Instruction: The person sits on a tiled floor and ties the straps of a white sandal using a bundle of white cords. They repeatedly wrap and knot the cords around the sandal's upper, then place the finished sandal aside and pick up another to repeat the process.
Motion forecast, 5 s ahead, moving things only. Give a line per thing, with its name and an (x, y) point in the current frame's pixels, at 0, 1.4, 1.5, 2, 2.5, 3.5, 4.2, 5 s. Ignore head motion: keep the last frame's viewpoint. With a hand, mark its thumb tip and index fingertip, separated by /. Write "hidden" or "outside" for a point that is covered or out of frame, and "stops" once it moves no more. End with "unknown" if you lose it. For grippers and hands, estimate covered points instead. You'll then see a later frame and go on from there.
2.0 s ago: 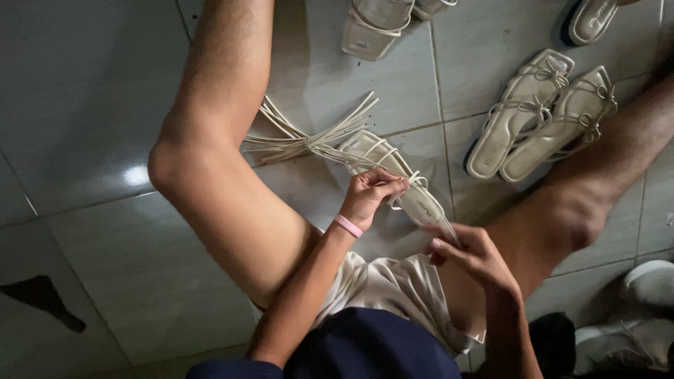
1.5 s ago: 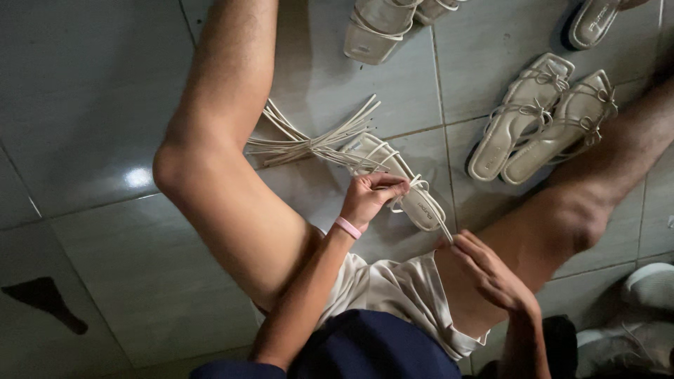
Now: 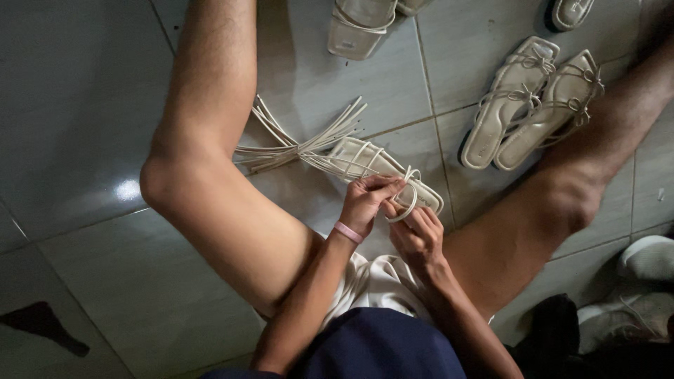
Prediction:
white strappy sandal: (385, 177) (392, 179) (392, 178) (392, 179) (389, 178) (395, 190) (392, 198) (386, 194)
single white cord: (410, 196) (414, 198) (416, 197) (421, 197) (417, 196) (416, 209) (407, 215) (410, 210)
left hand: (398, 186)/(399, 180) (400, 193)/(402, 186) (401, 192)/(404, 186) (402, 191)/(405, 187) (405, 196)/(404, 194) (407, 206)/(409, 203) (404, 207)/(404, 205) (397, 198)/(396, 199)
right hand: (396, 216)/(386, 203) (403, 225)/(397, 210) (407, 222)/(400, 206) (405, 209)/(403, 204) (422, 211)/(416, 189) (438, 220)/(440, 208) (417, 223)/(416, 213) (432, 244)/(434, 224)

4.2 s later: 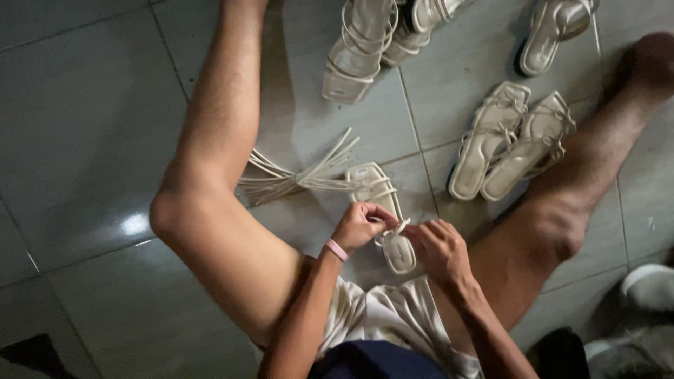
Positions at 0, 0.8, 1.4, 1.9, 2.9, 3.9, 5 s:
white strappy sandal: (382, 216) (377, 213) (378, 215) (371, 210) (369, 210) (369, 211) (363, 209)
single white cord: (398, 231) (400, 227) (392, 226) (389, 222) (388, 221) (382, 217) (370, 213)
left hand: (395, 224)/(395, 222) (387, 216)/(387, 217) (387, 220)/(387, 220) (382, 217)/(383, 215) (378, 214)/(375, 209) (365, 205)/(368, 205) (364, 204)/(363, 206)
right hand: (407, 238)/(405, 228) (423, 257)/(423, 238) (401, 236)/(406, 225) (391, 233)/(393, 227) (390, 230)/(393, 223) (386, 232)/(386, 225) (367, 216)/(371, 209)

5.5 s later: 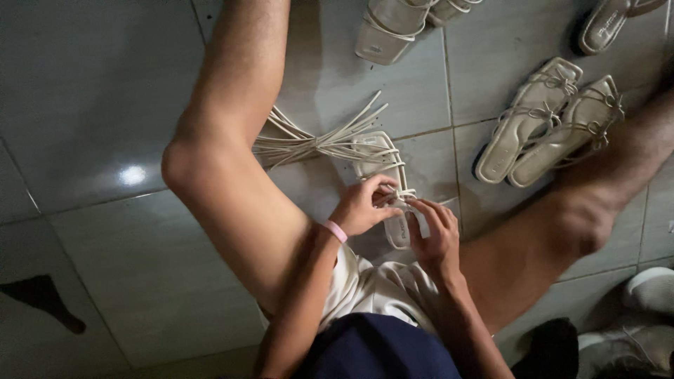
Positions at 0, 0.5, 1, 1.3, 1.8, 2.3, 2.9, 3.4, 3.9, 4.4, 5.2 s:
white strappy sandal: (386, 189) (392, 193) (394, 192) (394, 192) (391, 196) (389, 198) (395, 196) stops
single white cord: (402, 198) (408, 201) (409, 202) (409, 202) (406, 204) (410, 206) (420, 206) (413, 204) (413, 204) (408, 202) (408, 203)
left hand: (400, 212)/(397, 186) (407, 209)/(404, 196) (403, 200)/(403, 191) (399, 198)/(399, 187) (403, 205)/(401, 198) (402, 206)/(401, 199) (395, 204)/(395, 198) (397, 200)/(395, 200) (393, 205)/(392, 195) (393, 198)/(392, 194) (398, 201)/(399, 196)
right hand: (411, 217)/(412, 202) (407, 211)/(410, 206) (407, 217)/(410, 211) (410, 215)/(414, 211) (407, 221)/(403, 209) (412, 229)/(411, 221) (430, 239)/(440, 228) (459, 208)/(457, 195) (456, 204)/(452, 198) (428, 211)/(426, 198) (416, 212)/(421, 207)

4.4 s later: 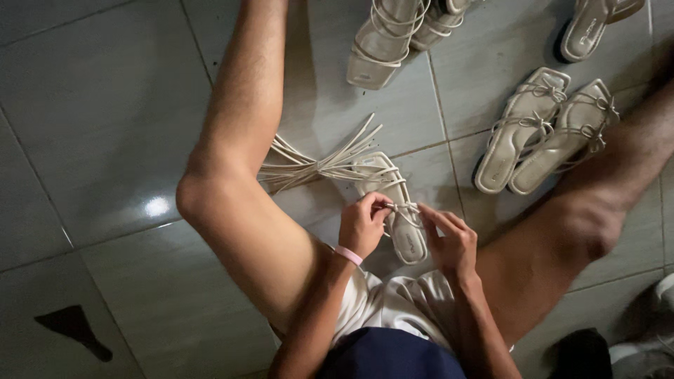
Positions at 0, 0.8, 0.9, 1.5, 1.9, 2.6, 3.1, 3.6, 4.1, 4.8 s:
left hand: (391, 208)/(390, 204) (396, 211)/(396, 206) (396, 212)/(398, 206) (397, 216)/(400, 204) (393, 215)/(401, 204) (397, 215)/(402, 204) stops

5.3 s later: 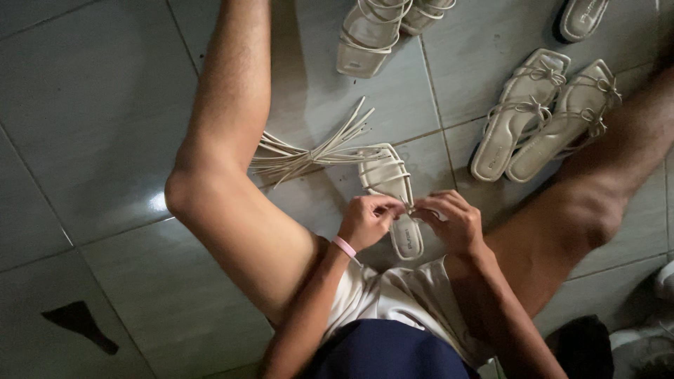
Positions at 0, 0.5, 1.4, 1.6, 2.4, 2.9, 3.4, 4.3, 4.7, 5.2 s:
white strappy sandal: (394, 200) (392, 196) (394, 200) (394, 200) (390, 204) (392, 203) (398, 209) (395, 206) (401, 191) (415, 172)
single white cord: (409, 211) (406, 207) (406, 207) (406, 207) (401, 208) (404, 208) (401, 209) (397, 205) (399, 203) (406, 180)
left hand: (400, 206)/(401, 201) (396, 202)/(397, 199) (398, 206)/(399, 199) (398, 208)/(399, 198) (393, 203)/(394, 199) (392, 199)/(392, 197) (378, 196)/(372, 198) (357, 203)/(354, 205) (378, 214)/(373, 190) (410, 193)/(400, 169)
right hand: (416, 213)/(419, 201) (417, 206)/(415, 198) (417, 211)/(416, 201) (416, 210)/(417, 201) (407, 215)/(404, 201) (396, 212)/(402, 195) (402, 232)/(402, 202) (414, 216)/(411, 197) (417, 201)/(410, 188) (431, 229)/(443, 215)

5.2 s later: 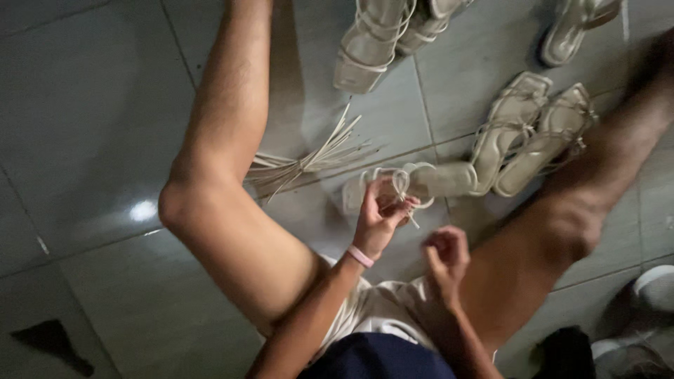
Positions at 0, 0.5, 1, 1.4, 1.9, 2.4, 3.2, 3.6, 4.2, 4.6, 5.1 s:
white strappy sandal: (411, 185) (400, 174) (407, 174) (401, 174) (404, 181) (409, 185) (402, 192) stops
single white cord: (402, 194) (404, 182) (405, 183) (403, 185) (403, 194) (405, 202) (401, 204) (399, 205) (402, 211) stops
left hand: (406, 206)/(396, 182) (406, 194)/(390, 173) (413, 200)/(394, 165) (405, 198)/(395, 169) (405, 207)/(400, 181) (400, 205)/(399, 192) (396, 209)/(400, 199) (394, 211)/(399, 198) (391, 212)/(400, 198) (394, 213)/(397, 201) (394, 215)/(399, 204)
right hand: (425, 241)/(436, 227) (431, 200)/(422, 191) (428, 191)/(426, 178) (424, 199)/(420, 186) (429, 208)/(436, 190) (427, 217)/(427, 203) (426, 220)/(426, 207) (424, 220)/(430, 205) (423, 215)/(422, 210) stops

